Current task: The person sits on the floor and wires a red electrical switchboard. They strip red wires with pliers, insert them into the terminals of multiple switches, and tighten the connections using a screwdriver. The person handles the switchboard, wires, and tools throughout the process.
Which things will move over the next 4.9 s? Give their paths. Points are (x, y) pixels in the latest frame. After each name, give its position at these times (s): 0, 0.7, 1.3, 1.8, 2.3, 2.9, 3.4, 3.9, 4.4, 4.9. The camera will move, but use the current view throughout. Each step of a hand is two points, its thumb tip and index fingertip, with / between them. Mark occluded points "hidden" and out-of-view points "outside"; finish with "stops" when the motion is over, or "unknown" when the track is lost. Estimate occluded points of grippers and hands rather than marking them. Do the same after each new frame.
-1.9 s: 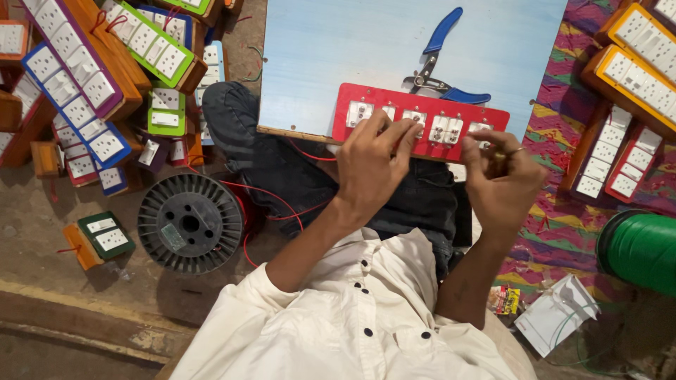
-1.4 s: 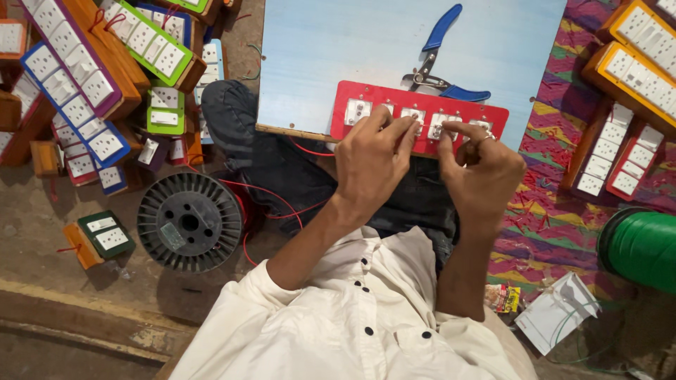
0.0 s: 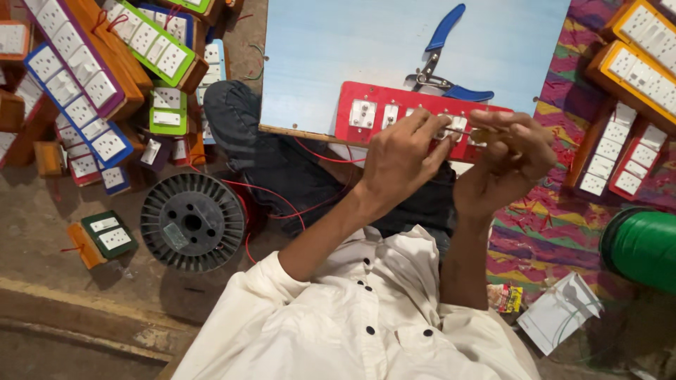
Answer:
yellow-handled screwdriver: (477, 135) (477, 133) (471, 132) (469, 132) (468, 128) (466, 129) (464, 130) (483, 75) (431, 45) (391, 80)
blue-handled wire stripper pliers: (432, 69) (432, 69) (432, 69) (432, 69) (432, 69) (432, 69) (432, 69) (432, 69) (432, 69) (403, 32)
left hand: (449, 138)/(446, 122) (448, 134)/(447, 126) (448, 131)/(450, 116) (446, 131)/(450, 112) (448, 129)/(450, 111) (449, 129)/(442, 116) (452, 134)/(443, 111) (461, 130)/(447, 117) stops
right hand: (496, 140)/(511, 130) (486, 130)/(492, 125) (493, 131)/(488, 118) (478, 136)/(490, 119) (469, 140)/(484, 119) (463, 130)/(483, 116) (470, 134)/(487, 114) (494, 82)/(532, 74) (423, 44)/(438, 30) (410, 65)/(403, 14)

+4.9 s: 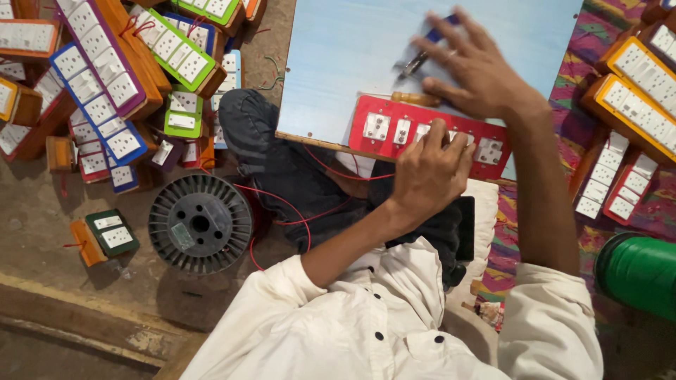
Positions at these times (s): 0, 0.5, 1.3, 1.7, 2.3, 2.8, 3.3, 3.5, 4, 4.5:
blue-handled wire stripper pliers: (420, 55) (610, 112) (402, 167) (402, 172) (415, 187) (466, 184) (482, 178) (484, 179) (525, 128) (455, 83)
long red wire: (301, 216) (292, 206) (297, 205) (299, 206) stops
short red wire piece: hidden hidden hidden hidden (421, 141) (422, 140) (456, 141) hidden hidden hidden
left hand: (471, 150)/(463, 143) (397, 158)/(390, 147) (398, 140)/(391, 131) (398, 147)/(393, 137) (412, 179)/(395, 173) (415, 147)/(414, 136) (458, 151)/(465, 135) (472, 172)/(455, 146) (468, 178)/(437, 133) (410, 129)/(396, 121)
right hand: (425, 86)/(422, 38) (644, 122)/(599, 117) (388, 175)/(378, 168) (389, 177)/(388, 180) (403, 190)/(414, 181) (443, 181)/(467, 172) (472, 181)/(494, 162) (471, 183)/(491, 174) (490, 138)/(529, 118) (433, 98)/(438, 92)

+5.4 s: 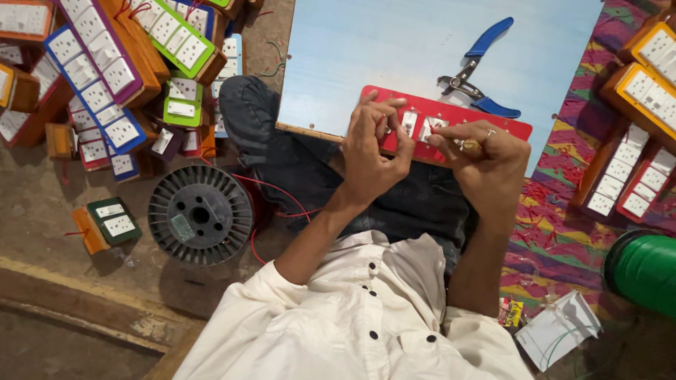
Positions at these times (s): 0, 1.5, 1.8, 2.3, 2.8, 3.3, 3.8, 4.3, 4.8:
yellow-handled screwdriver: (468, 146) (430, 142) (426, 139) hidden hidden hidden (420, 146) (546, 174) (535, 172)
short red wire piece: hidden (417, 125) (414, 129) hidden hidden hidden hidden (435, 135) (435, 135)
left hand: (400, 124)/(390, 122) (394, 128)/(390, 117) (402, 131)/(395, 121) (415, 129)/(400, 115) (416, 130)/(403, 110) (419, 138)/(405, 114) (416, 136)/(408, 109) (495, 178)/(484, 160) (494, 161)/(491, 150)
right hand: (436, 135)/(441, 124) (418, 137)/(418, 126) (430, 138)/(445, 93) (439, 122)/(460, 111) (430, 135)/(430, 119) (422, 142)/(433, 123) (411, 144)/(433, 129) (594, 180)/(609, 166) (542, 184)/(549, 166)

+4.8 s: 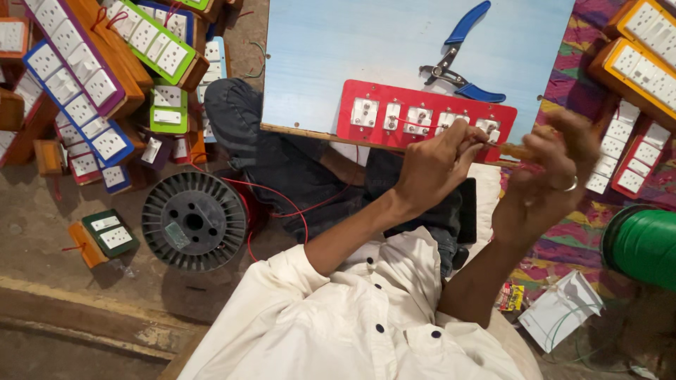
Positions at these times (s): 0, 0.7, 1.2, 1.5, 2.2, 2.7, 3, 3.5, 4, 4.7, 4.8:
yellow-handled screwdriver: (515, 152) (510, 159) (516, 154) (516, 153) (523, 149) (526, 151) (524, 158) (520, 153) (520, 155) (573, 125) (531, 81)
left hand: (481, 146)/(477, 136) (445, 162)/(461, 140) (454, 163)/(470, 142) (454, 165)/(472, 142) (468, 147)/(484, 131) (462, 156)/(488, 136) (461, 155)/(488, 133) (480, 151)/(485, 136) (481, 152)/(490, 134) (482, 149)/(481, 138) (479, 148)/(478, 132)
right hand: (526, 165)/(532, 146) (540, 166)/(533, 155) (552, 157)/(542, 155) (552, 154)/(537, 155) (544, 149)/(559, 137) (519, 152)/(546, 144) (520, 164)/(557, 138) (538, 157)/(554, 136) (524, 154)/(542, 140) (566, 115)/(618, 122) (540, 81)/(589, 79)

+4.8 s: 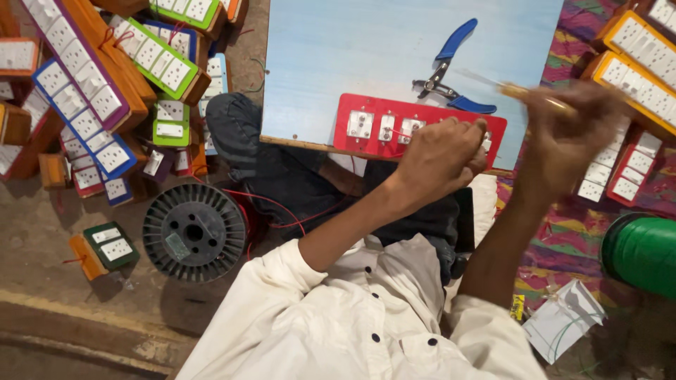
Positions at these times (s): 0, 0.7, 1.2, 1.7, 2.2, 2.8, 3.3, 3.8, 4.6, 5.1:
yellow-handled screwdriver: (518, 93) (412, 94) stops
blue-handled wire stripper pliers: (440, 78) (521, 58) (462, 203) (446, 186) (462, 196) (502, 171) (504, 172) (508, 175) (549, 150) (479, 22)
long red wire: (297, 221) (297, 221) (310, 220) (303, 220) (305, 219) (298, 220) stops
short red wire piece: hidden hidden hidden hidden (458, 169) (478, 141) (489, 144) hidden hidden hidden
left hand: (472, 157)/(471, 142) (464, 166)/(463, 147) (443, 157)/(441, 146) (440, 165)/(441, 153) (455, 196)/(438, 184) (479, 144)/(482, 139) (489, 143)/(481, 137) (496, 164)/(482, 147) (495, 158)/(477, 145) (457, 154)/(454, 146)
right hand: (527, 93)/(573, 91) (495, 84)/(533, 28) (466, 193)/(448, 196) (430, 190)/(430, 192) (448, 197)/(459, 189) (489, 176)/(523, 142) (491, 177)/(515, 141) (492, 179)/(506, 162) (520, 158)/(535, 132) (437, 94)/(433, 87)

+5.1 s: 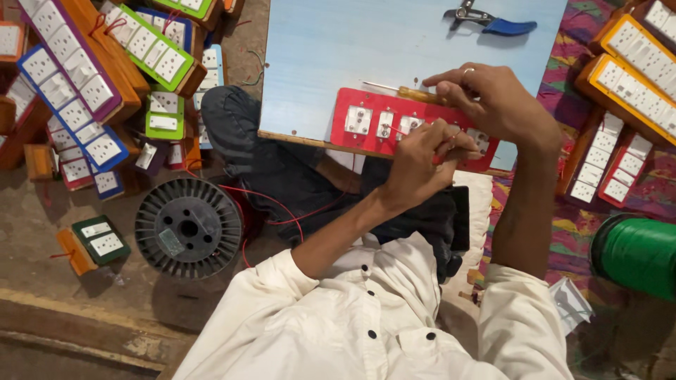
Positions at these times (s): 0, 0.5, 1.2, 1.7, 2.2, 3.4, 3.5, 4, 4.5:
yellow-handled screwdriver: (412, 94) (618, 140) (488, 173) (486, 178) (483, 179) (483, 169) (483, 171) (485, 170) (493, 169)
short red wire piece: hidden hidden (447, 142) (451, 151) (451, 152) (464, 145) (465, 145) (461, 142) hidden
left hand: (459, 154)/(457, 146) (441, 132)/(416, 135) (442, 145)/(447, 129) (442, 143)/(446, 128) (443, 145)/(449, 130) (447, 152)/(453, 139) (448, 152)/(453, 139) (445, 148)/(456, 138) (455, 137)/(461, 118)
right hand: (440, 93)/(436, 87) (664, 129)/(645, 119) (456, 151)/(465, 143) (457, 154)/(467, 160) (457, 157)/(467, 152) (466, 149)/(470, 143) (466, 151)/(471, 143) (473, 150)/(473, 141) (471, 147)/(473, 142)

